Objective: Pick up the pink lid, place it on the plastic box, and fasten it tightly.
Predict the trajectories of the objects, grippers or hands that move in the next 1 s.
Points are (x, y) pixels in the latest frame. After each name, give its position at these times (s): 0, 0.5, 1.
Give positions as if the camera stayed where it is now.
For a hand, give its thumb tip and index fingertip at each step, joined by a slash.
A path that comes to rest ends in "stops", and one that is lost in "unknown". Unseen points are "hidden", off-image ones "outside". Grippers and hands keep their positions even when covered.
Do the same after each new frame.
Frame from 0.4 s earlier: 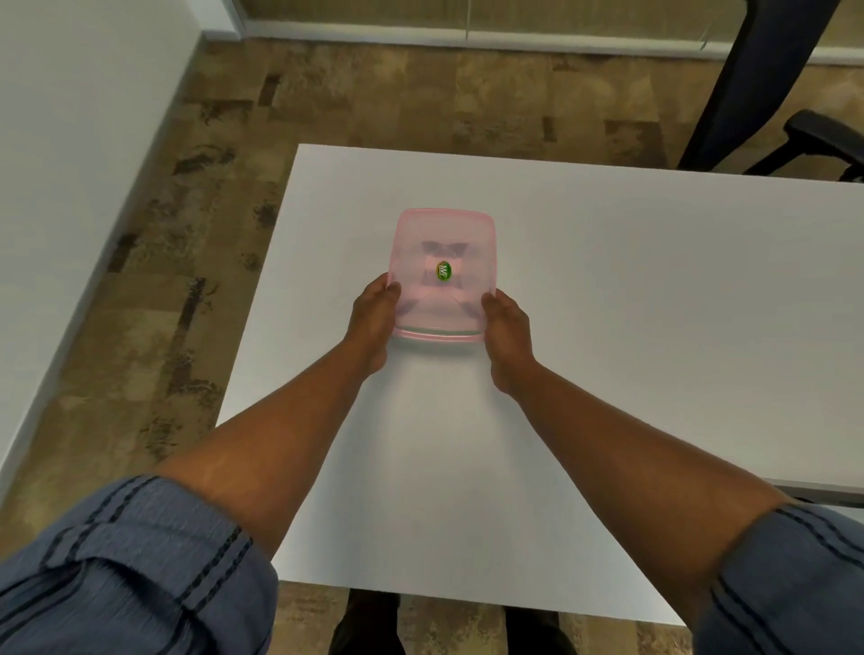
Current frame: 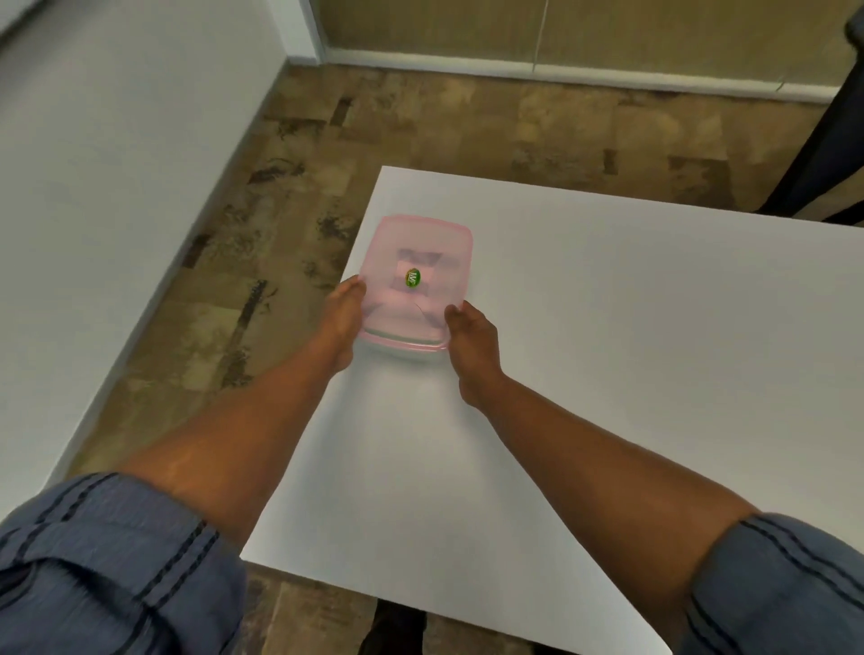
plastic box with pink lid: (414, 282) (400, 292) (399, 292)
left hand: (366, 283)/(372, 279) (355, 293)/(364, 292) (351, 292)/(357, 290)
right hand: (452, 310)/(442, 304) (436, 318)/(427, 312) (434, 314)/(427, 312)

